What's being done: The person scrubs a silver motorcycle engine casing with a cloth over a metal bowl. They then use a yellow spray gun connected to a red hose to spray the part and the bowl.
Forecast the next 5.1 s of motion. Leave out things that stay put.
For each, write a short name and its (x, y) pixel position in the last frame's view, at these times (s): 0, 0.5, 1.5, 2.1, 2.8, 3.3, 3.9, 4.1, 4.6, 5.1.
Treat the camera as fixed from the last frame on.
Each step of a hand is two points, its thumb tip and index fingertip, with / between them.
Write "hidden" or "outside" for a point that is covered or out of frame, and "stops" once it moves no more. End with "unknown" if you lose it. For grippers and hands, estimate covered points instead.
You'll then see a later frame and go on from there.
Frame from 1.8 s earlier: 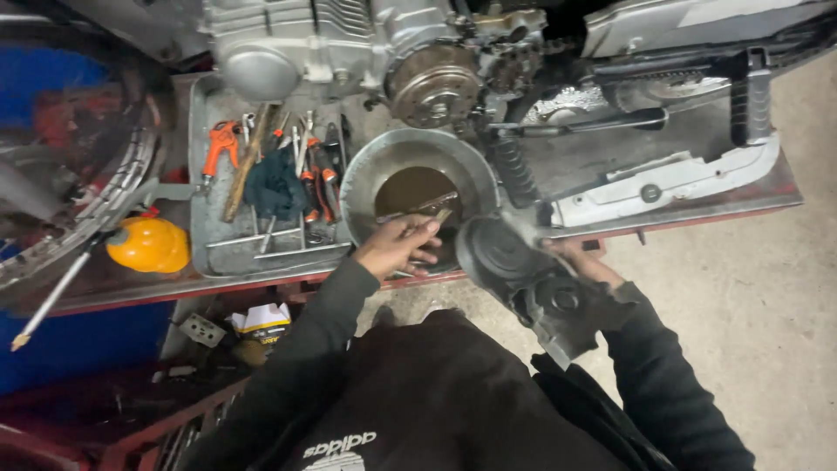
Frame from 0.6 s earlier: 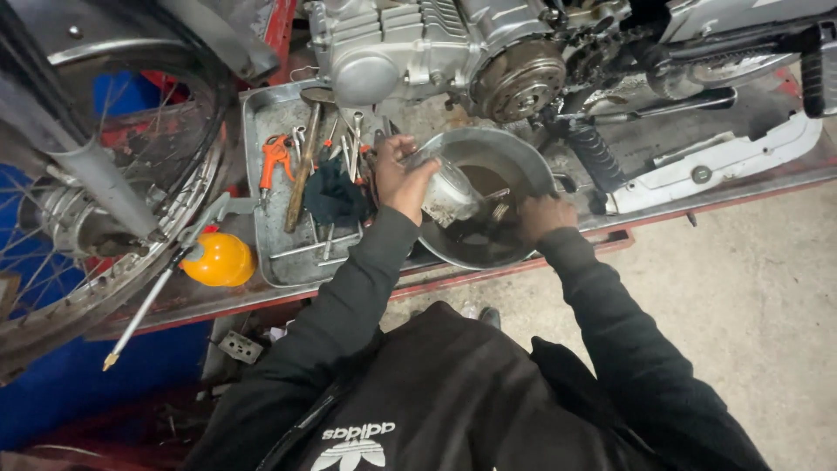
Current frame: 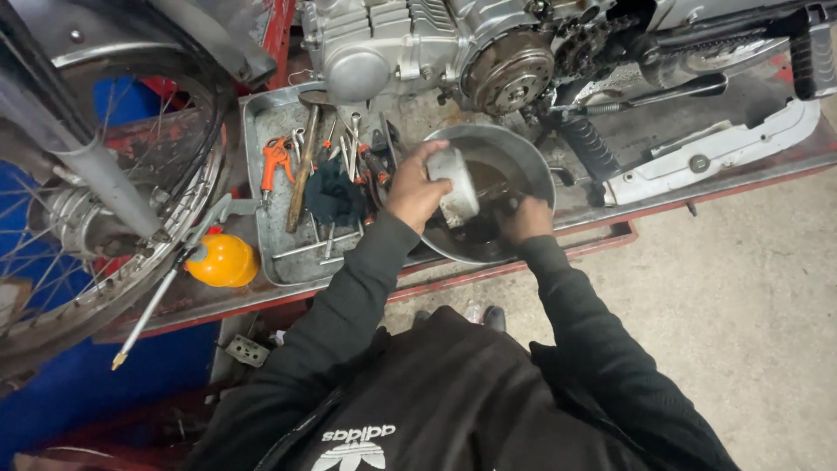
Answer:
silver engine casing: (455, 186) (463, 187) (478, 180) (478, 179) (470, 167) (477, 173) (472, 183) (470, 184) (462, 170) (461, 165)
dark-handled cleaning brush: (505, 203) (539, 190) (559, 202) (557, 212) (522, 161) (532, 194) (522, 232) (529, 237) (539, 210) (535, 200)
left hand: (453, 181)/(447, 141) (452, 187)/(456, 151) (468, 177)/(463, 148) (464, 178)/(459, 147) (459, 175)/(462, 148) (458, 174)/(462, 147) (468, 178)/(453, 148) (466, 182)/(451, 150) (449, 161)/(421, 137) (446, 161)/(425, 141)
right hand: (505, 210)/(512, 202) (526, 184)/(532, 173) (542, 206)/(540, 194) (543, 217)/(545, 206) (498, 184)/(528, 160) (518, 199)/(526, 192) (506, 216)/(526, 216) (509, 224)/(525, 221) (519, 207)/(534, 203) (517, 198)/(530, 188)

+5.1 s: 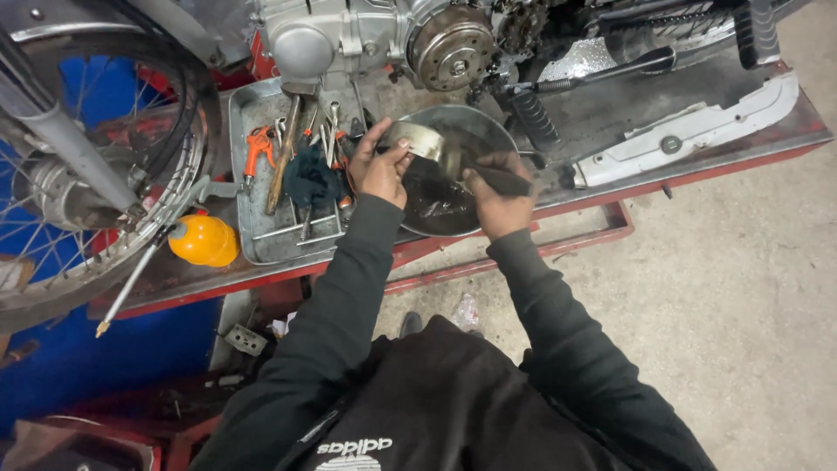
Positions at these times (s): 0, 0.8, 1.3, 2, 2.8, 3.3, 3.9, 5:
silver engine casing: (422, 145) (426, 153) (416, 156) (415, 164) (414, 159) (417, 160) (414, 176) (406, 171)
dark-handled cleaning brush: (487, 174) (463, 149) (482, 183) (500, 190) (503, 188) (506, 191) (481, 174) (459, 200)
left hand: (407, 141)/(387, 122) (402, 142)/(385, 125) (392, 151)/(376, 137) (387, 157)/(373, 145) (383, 159)/(370, 148) (383, 157)/(369, 148) (386, 164)/(374, 148) (388, 156)/(372, 141)
right hand: (470, 173)/(482, 163) (455, 152)/(462, 138) (469, 183)/(482, 172) (481, 187)/(497, 178) (494, 197)/(511, 187) (490, 194)/(503, 187) (485, 183)/(495, 174) (449, 204)/(456, 185)

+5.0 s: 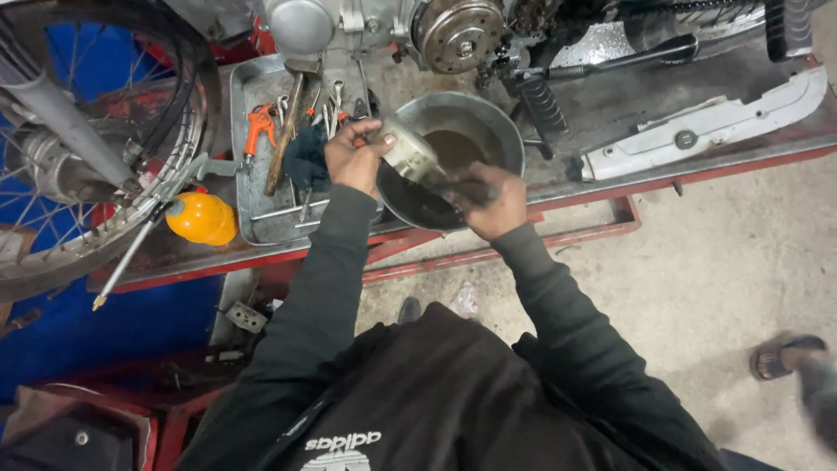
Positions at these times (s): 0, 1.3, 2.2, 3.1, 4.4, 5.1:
silver engine casing: (411, 156) (429, 153) (444, 142) (435, 162) (413, 156) (420, 149)
dark-handled cleaning brush: (463, 188) (459, 163) (464, 141) (443, 137) (471, 162) (478, 171)
left hand: (393, 139)/(377, 123) (407, 125)/(403, 116) (423, 126)/(422, 129) (421, 129)/(421, 129) (367, 137)/(371, 135) (376, 127)/(382, 133)
right hand: (452, 192)/(461, 173) (448, 165)/(450, 155) (451, 153)/(456, 136) (444, 142)/(432, 123) (462, 162)/(469, 159) (464, 170)/(471, 160)

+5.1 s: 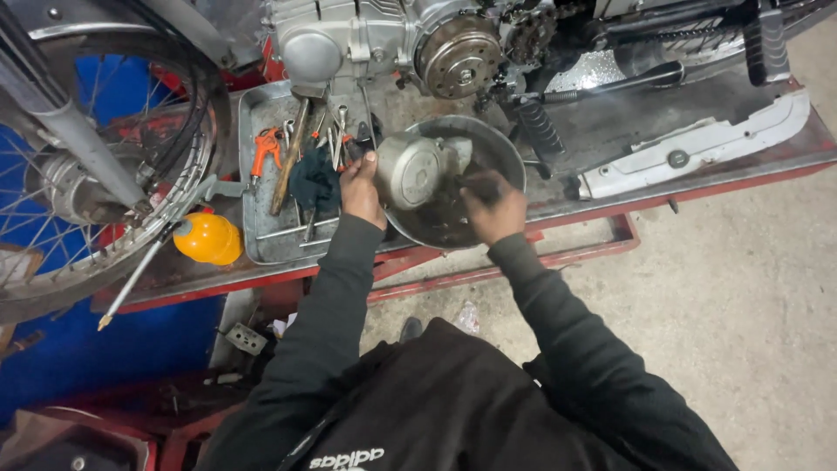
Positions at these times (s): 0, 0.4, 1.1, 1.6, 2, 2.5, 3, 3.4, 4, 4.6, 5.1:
silver engine casing: (421, 169) (420, 187) (412, 187) (412, 177) (409, 166) (413, 151) (430, 183) (452, 194) (419, 187) (410, 186) (419, 195)
dark-handled cleaning brush: (477, 190) (486, 152) (496, 160) (489, 169) (484, 164) (489, 194) (476, 208) (494, 219) (476, 182) (473, 190) (458, 180)
left hand: (379, 148)/(384, 154) (404, 171)/(398, 181) (383, 170)/(377, 183) (368, 148)/(368, 153) (355, 149)/(364, 153) (348, 143)/(364, 142) (379, 179)/(392, 183) (453, 178)/(424, 163) (436, 156)/(427, 158) (386, 159)/(406, 176) (399, 172)/(422, 195)
right hand: (464, 188)/(470, 179) (477, 163)/(492, 152) (483, 168)/(506, 162) (477, 170)/(498, 166) (470, 189)/(494, 175) (472, 195)/(493, 186) (465, 202)/(477, 198) (470, 207)/(482, 208) (477, 199)/(494, 181) (450, 189)/(461, 180) (436, 178)/(447, 174)

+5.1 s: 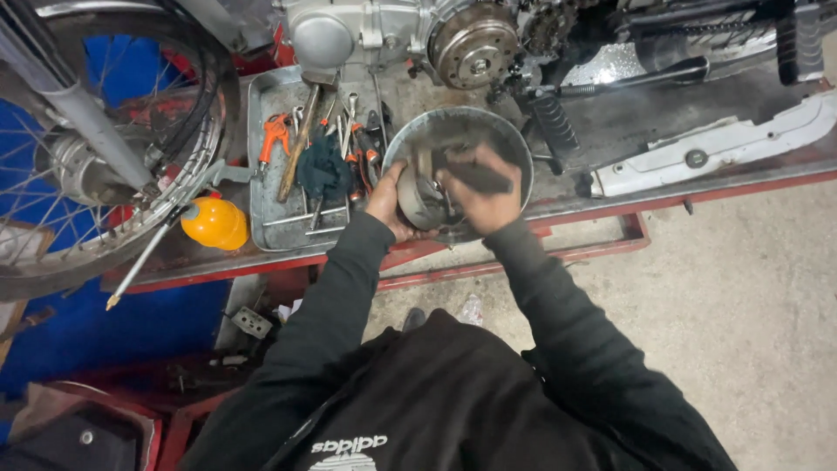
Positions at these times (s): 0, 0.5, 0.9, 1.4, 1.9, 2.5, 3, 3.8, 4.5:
silver engine casing: (425, 187) (417, 172) (408, 167) (408, 165) (411, 179) (426, 183) (429, 186) (440, 198) (416, 179)
dark-handled cleaning brush: (466, 173) (475, 218) (484, 199) (473, 195) (490, 174) (477, 161) (492, 164) (482, 205) (458, 192)
left hand: (406, 163)/(428, 187) (389, 136)/(409, 158) (382, 137)/(403, 156) (384, 135)/(405, 157) (389, 146)/(402, 160) (428, 137)/(424, 159) (429, 140)/(422, 170) (453, 153)/(429, 176) (434, 133)/(413, 155)
right hand: (443, 170)/(455, 165) (461, 214)/(465, 209) (473, 202)/(476, 193) (470, 206)/(473, 186) (483, 178)/(499, 163) (458, 156)/(471, 152) (473, 163)/(489, 157) (475, 208)/(470, 190) (449, 199)/(446, 181)

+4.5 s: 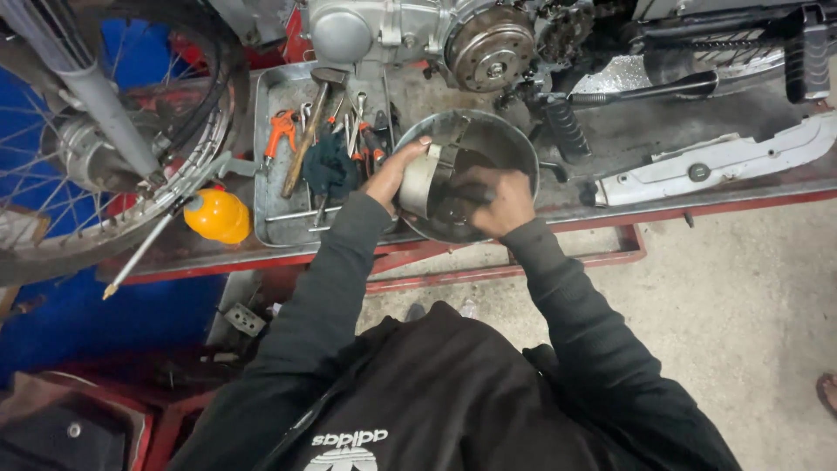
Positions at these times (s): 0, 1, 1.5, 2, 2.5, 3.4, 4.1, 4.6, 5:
silver engine casing: (428, 175) (412, 165) (437, 168) (414, 176) (416, 193) stops
dark-handled cleaning brush: (468, 191) (443, 181) (497, 163) (498, 176) (489, 150) (503, 170) (498, 151) (489, 162) (485, 153)
left hand: (450, 129)/(425, 152) (407, 125)/(413, 141) (411, 134)/(420, 140) (383, 150)/(404, 167) (382, 176)/(407, 188) (373, 171)/(399, 185) (385, 167)/(411, 185) stops
right hand: (459, 198)/(457, 179) (432, 186)/(436, 167) (487, 146)/(503, 152) (495, 182)/(508, 169) (474, 148)/(492, 135) (512, 176)/(512, 176) (484, 153)/(498, 148) (475, 163)/(494, 151) (482, 159)/(485, 142)

